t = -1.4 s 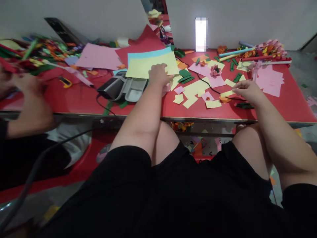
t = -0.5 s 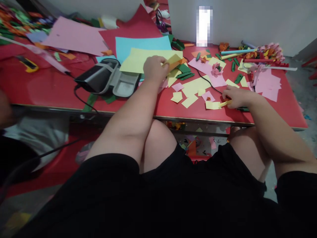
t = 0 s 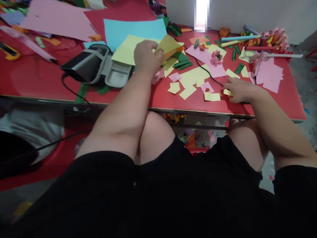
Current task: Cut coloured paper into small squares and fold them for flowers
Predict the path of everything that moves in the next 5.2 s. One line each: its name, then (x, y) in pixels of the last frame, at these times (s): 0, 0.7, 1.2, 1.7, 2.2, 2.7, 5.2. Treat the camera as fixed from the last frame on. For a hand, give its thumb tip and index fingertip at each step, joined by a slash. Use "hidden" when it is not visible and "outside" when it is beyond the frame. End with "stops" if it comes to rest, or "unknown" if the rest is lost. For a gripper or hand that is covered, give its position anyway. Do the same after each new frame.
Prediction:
large yellow paper sheet: (146, 49) (139, 50) (137, 49) (142, 46) (144, 39) (150, 33) outside
narrow yellow paper strip: (228, 93) hidden hidden (236, 95) (236, 95) (230, 95) hidden
small yellow paper rectangle: (212, 97) (212, 97) (212, 97) (212, 97) (212, 97) (212, 97) (177, 82)
small orange paper piece: hidden (227, 91) (198, 61) (193, 69) (193, 69) (193, 69) hidden
bunch of yellow paper scraps: (191, 80) (191, 80) (191, 80) (190, 81) (187, 74) stops
left hand: (160, 51)/(160, 50) (160, 48)/(162, 48) (155, 47)/(156, 46) (155, 45)/(157, 43) (157, 41)/(151, 45) (155, 45)/(148, 44) outside
right hand: (227, 102)/(222, 94) (227, 94)/(226, 92) (203, 60)/(208, 49) (184, 97)/(182, 96) (236, 88)/(232, 87) (236, 93)/(239, 93) (186, 93)/(186, 90)

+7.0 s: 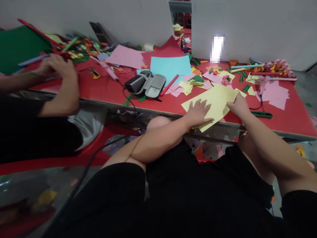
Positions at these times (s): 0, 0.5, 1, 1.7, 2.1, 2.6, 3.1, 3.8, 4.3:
large yellow paper sheet: (214, 103) (215, 107) (214, 108) (210, 105) (210, 104) (210, 105) (207, 106) stops
left hand: (214, 119)/(211, 105) (207, 119)/(209, 106) (203, 114)/(209, 103) (206, 111)/(211, 100) (205, 113)/(211, 99) (204, 113)/(211, 99) (205, 111)/(209, 100) stops
right hand: (227, 104)/(229, 94) (235, 102)/(239, 96) (228, 94)/(229, 90) (208, 113)/(205, 117) (206, 116)/(204, 119) (206, 117)/(203, 119) (205, 124)/(202, 113) (213, 131)/(213, 113) (216, 131)/(213, 112)

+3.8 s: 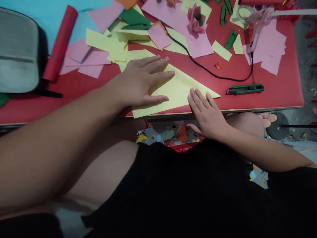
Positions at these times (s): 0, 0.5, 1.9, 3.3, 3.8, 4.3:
large yellow paper sheet: (174, 86) (172, 85) (174, 88) (179, 91) (181, 92) (179, 100)
left hand: (172, 99)/(175, 73) (173, 98)/(173, 73) (170, 96)/(171, 75) (186, 102)/(187, 73) (177, 97)/(176, 66) (176, 94)/(177, 71)
right hand: (190, 122)/(185, 96) (193, 121)/(185, 94) (197, 123)/(187, 95) (171, 108)/(182, 77) (180, 111)/(194, 83) (210, 95)/(212, 86)

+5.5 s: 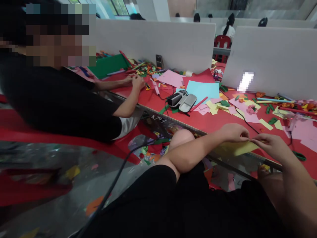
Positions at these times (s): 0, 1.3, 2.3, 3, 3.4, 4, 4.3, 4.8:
large yellow paper sheet: (234, 147) (237, 148) (237, 147) (241, 138) (239, 139) (237, 140) (236, 140) (235, 146)
left hand: (249, 139)/(247, 139) (253, 139)/(247, 141) (254, 141)/(248, 140) (247, 112)/(241, 116) (238, 105)/(235, 110) (238, 107)/(237, 109) (238, 107)/(237, 109) (256, 124)/(247, 125)
right hand: (248, 138)/(252, 142) (250, 134)/(252, 137) (253, 130)/(253, 134) (245, 136)/(248, 141) (242, 139)/(245, 142) (241, 140)/(245, 143) (240, 141)/(244, 144) (241, 134)/(243, 140)

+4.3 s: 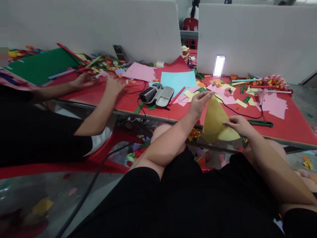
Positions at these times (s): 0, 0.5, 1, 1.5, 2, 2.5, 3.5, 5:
large yellow paper sheet: (216, 124) (217, 129) (216, 131) (216, 129) (218, 130) (219, 130) (228, 121) (221, 119)
green utility knife: (260, 123) (260, 123) (260, 123) (260, 123) (260, 123) (260, 123) (260, 123) (248, 123)
left hand: (213, 92)/(212, 94) (231, 105)/(224, 107) (233, 113)/(228, 113) (234, 114)/(229, 113) (233, 116)/(229, 114) (230, 114)/(228, 113) (223, 110)/(221, 114) (216, 107)/(215, 109)
right hand: (220, 123)/(225, 125) (219, 117)/(223, 122) (220, 118)/(223, 122) (220, 120)/(222, 121) (220, 119)/(223, 120) (224, 116)/(225, 117) (241, 105)/(243, 106) (248, 116)/(253, 116)

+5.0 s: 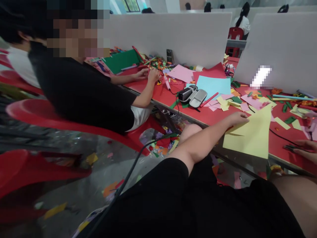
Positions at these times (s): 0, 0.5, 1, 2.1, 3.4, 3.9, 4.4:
green utility knife: (293, 149) (311, 150) (274, 134) (241, 125) (240, 125) (244, 125) (249, 127)
left hand: (249, 120)/(247, 122) (240, 132)/(245, 126) (234, 130)/(239, 126) (231, 130)/(238, 128) (230, 130)/(238, 129) stops
right hand: (289, 140)/(296, 142) (308, 157)/(312, 152) (267, 140)/(269, 134) (248, 136)/(240, 131) (249, 137)/(240, 132) (254, 137)/(244, 133) (257, 138)/(249, 134)

